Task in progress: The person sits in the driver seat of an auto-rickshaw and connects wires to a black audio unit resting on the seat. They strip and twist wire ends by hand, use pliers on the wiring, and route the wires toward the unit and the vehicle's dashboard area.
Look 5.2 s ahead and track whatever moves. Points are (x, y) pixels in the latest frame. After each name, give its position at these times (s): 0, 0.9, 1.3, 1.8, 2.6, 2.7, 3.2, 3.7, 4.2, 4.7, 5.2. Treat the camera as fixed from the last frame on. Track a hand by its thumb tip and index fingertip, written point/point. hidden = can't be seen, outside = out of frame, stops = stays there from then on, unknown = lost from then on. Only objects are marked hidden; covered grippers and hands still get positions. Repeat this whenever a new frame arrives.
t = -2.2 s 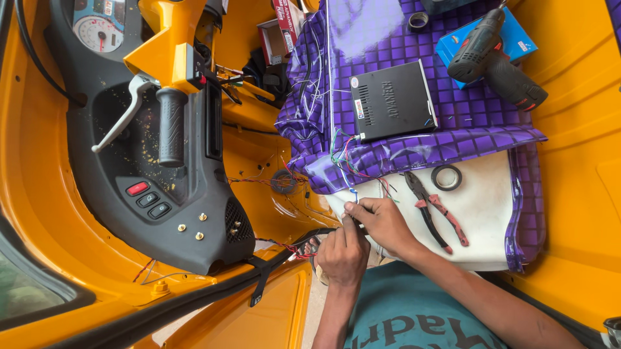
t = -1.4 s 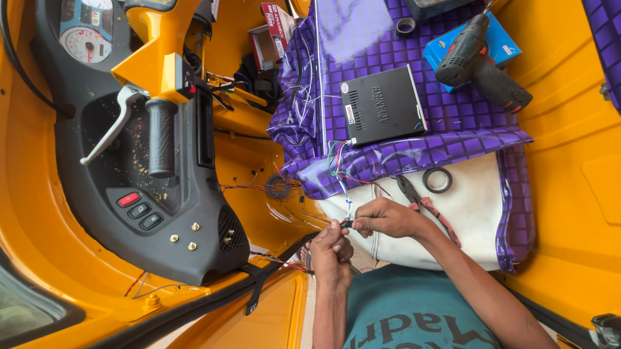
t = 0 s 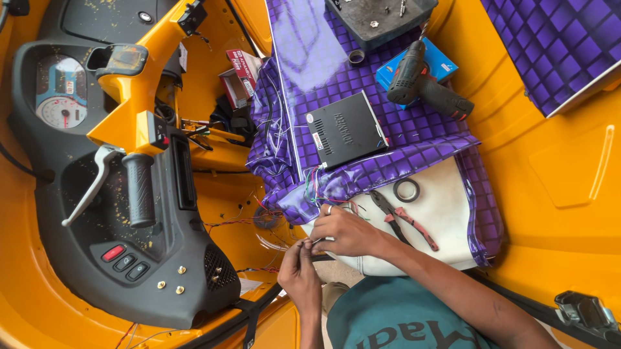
bundle of thin multicolored wires: (312, 238) (309, 240) (307, 244) (318, 237) (314, 249) (312, 252) (317, 216) (311, 237) (308, 239) (302, 236) (313, 239)
left hand: (305, 244)/(307, 240) (304, 259)/(295, 247) (300, 257)/(296, 243) (288, 271)/(292, 257) (309, 266)/(304, 263) (307, 269)/(300, 267) (302, 320)/(294, 325) (305, 267)/(278, 249) (306, 253)/(290, 236) (299, 251)/(303, 243) (300, 250)/(305, 246)
right hand: (314, 253)/(313, 243) (312, 242)/(313, 237) (312, 252)/(310, 245) (327, 240)/(325, 239) (320, 253)/(318, 247) (319, 251)/(318, 246) (332, 220)/(326, 211) (321, 237)/(311, 231) (321, 234)/(312, 231) (315, 221)/(317, 210) (317, 247)/(318, 250)

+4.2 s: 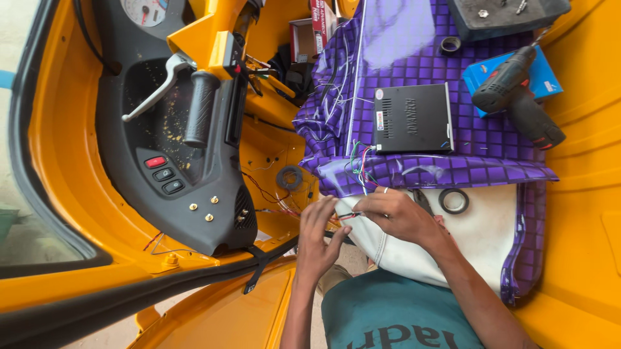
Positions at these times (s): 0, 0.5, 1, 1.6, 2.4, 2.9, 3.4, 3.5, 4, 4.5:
left hand: (345, 227)/(335, 204) (335, 222)/(340, 216) (336, 222)/(342, 219) (344, 227)/(347, 222) (324, 211)/(330, 209) (320, 213)/(326, 211) (328, 217)/(332, 213) (327, 217)/(330, 212) (358, 239)/(354, 232) (363, 231)/(346, 212)
right hand: (364, 214)/(357, 207) (365, 199)/(370, 189) (354, 225)/(353, 228) (360, 226)/(354, 221) (368, 224)/(360, 224) (366, 228)/(356, 221) (362, 233)/(355, 229) (359, 232)/(355, 231) (354, 222)/(353, 222) (357, 214)/(353, 220)

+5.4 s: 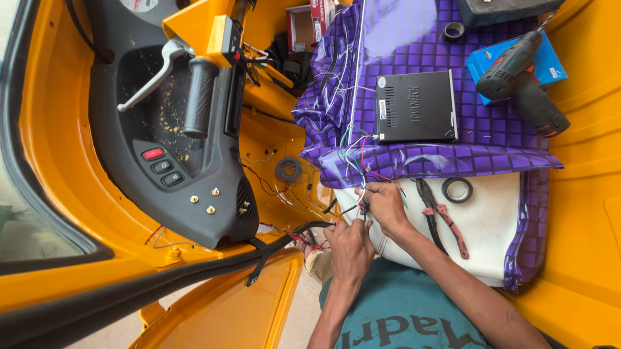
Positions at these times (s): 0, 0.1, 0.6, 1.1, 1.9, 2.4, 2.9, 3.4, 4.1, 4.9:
bundle of thin multicolored wires: (362, 202) (361, 201) (357, 206) (356, 206) (353, 206) (352, 206) (353, 198) (352, 201) (351, 189) (348, 190)
left hand: (369, 224)/(364, 232) (368, 225)/(363, 233) (364, 231)/(358, 241) (363, 235)/(358, 243) (363, 243)/(356, 254) (362, 247)/(355, 257) (360, 251)/(352, 234) (369, 223)/(367, 214) (362, 201)/(358, 201) (363, 210)/(361, 218)
right hand: (358, 190)/(357, 198) (357, 190)/(355, 198) (354, 190)/(352, 197) (353, 190)/(350, 197) (352, 187)/(350, 194) (351, 187)/(348, 193) (353, 184)/(349, 188) (352, 198)/(349, 196) (352, 170)/(353, 173) (353, 175)/(352, 172)

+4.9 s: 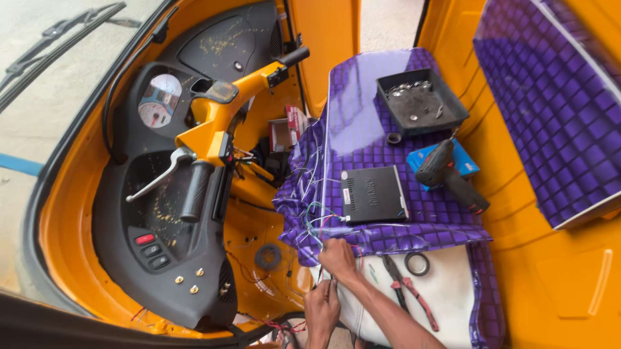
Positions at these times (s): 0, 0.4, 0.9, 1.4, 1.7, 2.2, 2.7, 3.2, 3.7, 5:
bundle of thin multicolored wires: (320, 264) (322, 263) (332, 271) (338, 278) (337, 278) (344, 279) (342, 283) (341, 280) (344, 275) (350, 277)
left hand: (334, 281)/(333, 291) (334, 287)/(334, 294) (330, 292)/(333, 286) (337, 301)/(339, 296) (338, 303)/(338, 295) (340, 301)/(346, 302) (331, 295)/(336, 298) (330, 291)/(335, 294) (336, 280)/(341, 271) (339, 254)/(345, 255)
right hand: (324, 250)/(323, 247) (322, 249)/(321, 247) (333, 262)/(328, 263) (346, 267)/(343, 270) (348, 280)/(346, 287) (348, 293)/(344, 299) (346, 302)/(343, 313) (350, 313)/(355, 317) (354, 311)/(365, 308) (351, 305)/(352, 307)

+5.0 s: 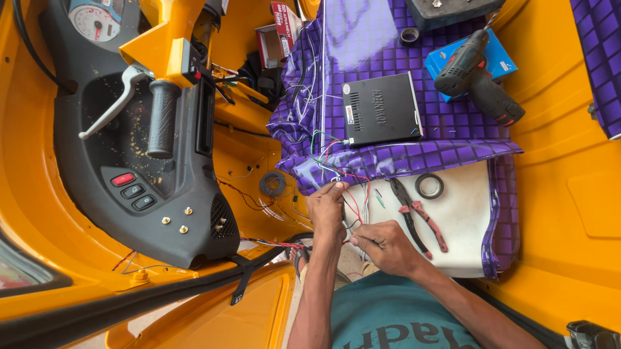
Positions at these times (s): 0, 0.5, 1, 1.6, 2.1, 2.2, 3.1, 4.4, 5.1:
bundle of thin multicolored wires: (353, 208) (361, 199) (352, 204) (338, 196) (330, 199) (327, 199) (310, 239) (330, 212) (332, 217)
left hand: (341, 184)/(348, 185) (352, 177)/(357, 180) (340, 169)/(351, 169) (334, 200)/(344, 197) (328, 211)/(329, 194) (338, 224)/(328, 206) (308, 247)/(305, 243) (328, 224)/(335, 225) (333, 233)/(340, 233)
right hand: (354, 240)/(355, 241) (360, 232)/(364, 236) (365, 243)/(366, 249) (349, 200)/(353, 197) (335, 207)/(334, 205) (344, 196)/(344, 192) (334, 263)/(335, 276) (345, 219)/(346, 221) (343, 198)/(343, 208)

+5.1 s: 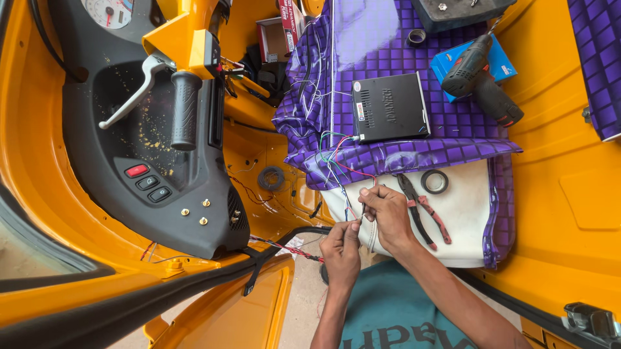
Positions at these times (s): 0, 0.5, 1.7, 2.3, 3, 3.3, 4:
bundle of thin multicolored wires: (352, 209) (357, 216) (351, 218) (355, 226) stops
left hand: (355, 224)/(361, 224) (353, 249)/(359, 256) (352, 231)/(361, 224) (348, 237)/(351, 226) (368, 248)/(368, 241) (369, 249)/(370, 243) (364, 254)/(367, 249)
right hand: (363, 191)/(362, 201) (442, 122)/(438, 133) (368, 249)/(372, 232) (376, 249)/(371, 240) (379, 242)/(377, 236) (381, 235)/(375, 237) (378, 253)/(383, 250)

